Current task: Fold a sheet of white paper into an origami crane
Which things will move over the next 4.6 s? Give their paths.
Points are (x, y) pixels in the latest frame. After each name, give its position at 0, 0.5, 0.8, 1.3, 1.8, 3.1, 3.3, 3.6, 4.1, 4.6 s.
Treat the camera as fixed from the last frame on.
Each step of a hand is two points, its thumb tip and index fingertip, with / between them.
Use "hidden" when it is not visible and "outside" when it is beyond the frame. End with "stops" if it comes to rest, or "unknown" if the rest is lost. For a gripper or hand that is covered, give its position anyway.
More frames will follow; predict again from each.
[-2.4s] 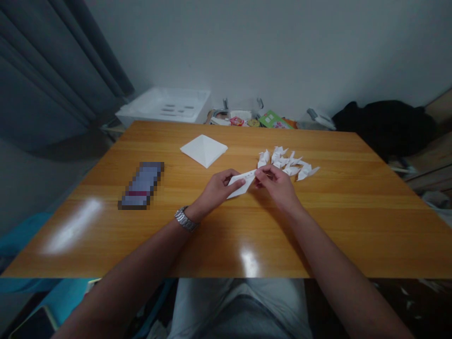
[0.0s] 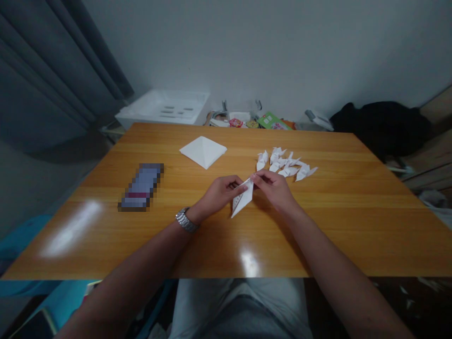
white paper folded into a narrow diamond: (244, 194) (242, 194) (241, 195) (240, 197) (240, 194) (244, 186) (246, 184) (245, 185) (246, 184) (240, 189)
left hand: (248, 187)/(244, 192) (248, 187)/(246, 188) (248, 184)/(245, 188) (247, 186)/(242, 192) (246, 184)/(244, 189) (242, 181)/(241, 184) (240, 181)/(239, 185) (242, 183)/(239, 187) (241, 185)/(239, 186) (230, 185)/(228, 187)

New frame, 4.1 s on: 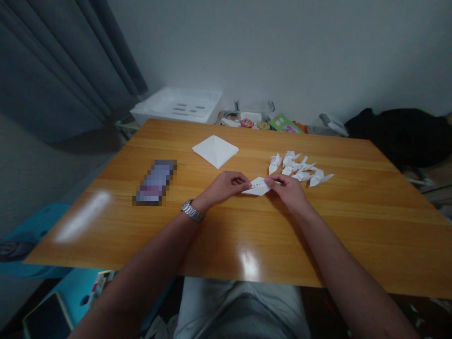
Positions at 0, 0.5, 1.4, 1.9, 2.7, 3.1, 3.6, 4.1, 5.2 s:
white paper folded into a narrow diamond: (258, 186) (250, 190) stops
left hand: (253, 187)/(250, 187) (241, 186)/(239, 188) (250, 209)/(251, 192) (250, 211)/(247, 191) (250, 213)/(247, 191) (251, 213)/(249, 192) (246, 213)/(244, 192) (235, 210)/(233, 190) (245, 198)/(245, 195)
right hand: (265, 180)/(265, 182) (260, 186)/(258, 189) (252, 198)/(248, 185) (249, 204)/(248, 185) (267, 206)/(268, 186) (253, 210)/(251, 186) (252, 212)/(252, 191) (253, 210)/(251, 190) (251, 197)/(249, 193)

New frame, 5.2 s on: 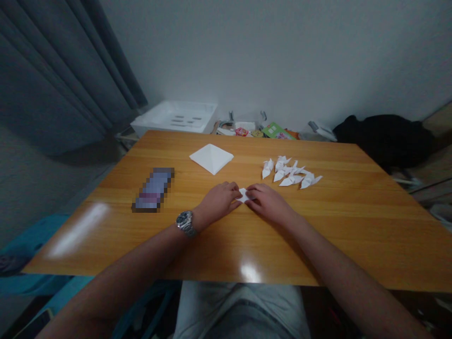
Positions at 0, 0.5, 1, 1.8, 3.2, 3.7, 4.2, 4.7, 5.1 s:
right hand: (247, 201)/(245, 197) (248, 200)/(245, 201) (247, 202)/(245, 201) (248, 198)/(246, 200) (251, 204)/(242, 199) (251, 205)/(243, 201) (255, 204)/(247, 200) (254, 206)/(247, 200) (253, 208)/(246, 199)

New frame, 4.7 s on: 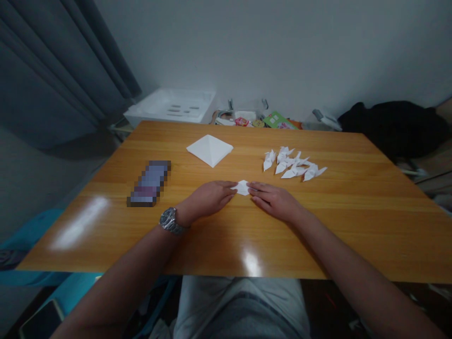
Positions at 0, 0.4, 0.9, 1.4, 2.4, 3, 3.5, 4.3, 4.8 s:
left hand: (233, 195)/(237, 193) (232, 194)/(235, 192) (238, 199)/(241, 185) (237, 196)/(243, 184) (241, 196)/(241, 191) (242, 195)/(241, 195) stops
right hand: (255, 199)/(247, 193) (253, 201)/(246, 192) (252, 205)/(244, 193) (251, 204)/(243, 198) (247, 197)/(243, 196) (247, 196)/(245, 197) (247, 191)/(245, 192) (249, 199)/(244, 196) (251, 199)/(243, 195)

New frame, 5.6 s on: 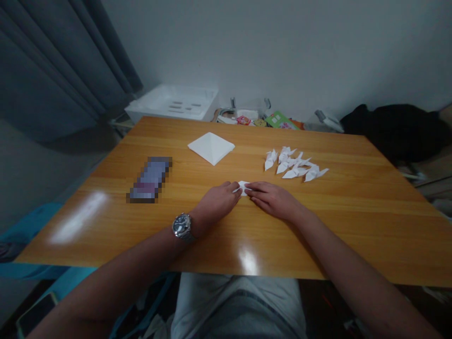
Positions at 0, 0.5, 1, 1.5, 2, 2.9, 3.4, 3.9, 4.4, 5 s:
left hand: (240, 197)/(239, 196) (239, 197)/(240, 196) (238, 201)/(240, 196) (237, 193)/(238, 192) (239, 195)/(240, 191) (240, 190)/(241, 186) (242, 195)/(242, 194) (243, 197)/(241, 195) (246, 195)/(243, 196) (244, 191)/(243, 192)
right hand: (253, 199)/(244, 195) (254, 198)/(244, 196) (255, 197)/(246, 195) (251, 196)/(246, 194) (251, 195)/(246, 194) (253, 186)/(252, 188) (251, 189)/(248, 189) (250, 198)/(249, 200) (250, 197)/(249, 199) (250, 192)/(249, 193)

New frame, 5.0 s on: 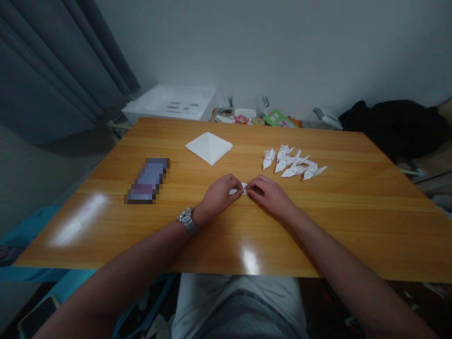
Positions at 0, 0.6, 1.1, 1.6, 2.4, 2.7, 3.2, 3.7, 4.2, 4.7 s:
left hand: (242, 191)/(242, 191) (241, 192)/(239, 192) (241, 196)/(238, 195) (241, 197)/(242, 192) (240, 200)/(241, 192) (240, 200)/(240, 186) (235, 192)/(236, 178) (234, 191)/(238, 188) (237, 195)/(243, 190) (241, 195)/(240, 193)
right hand: (249, 191)/(247, 192) (250, 193)/(245, 194) (249, 194)/(246, 195) (251, 193)/(245, 191) (255, 197)/(248, 195) (253, 200)/(247, 193) (247, 210)/(238, 201) (251, 199)/(242, 195) (248, 198)/(243, 198) (245, 195)/(244, 196)

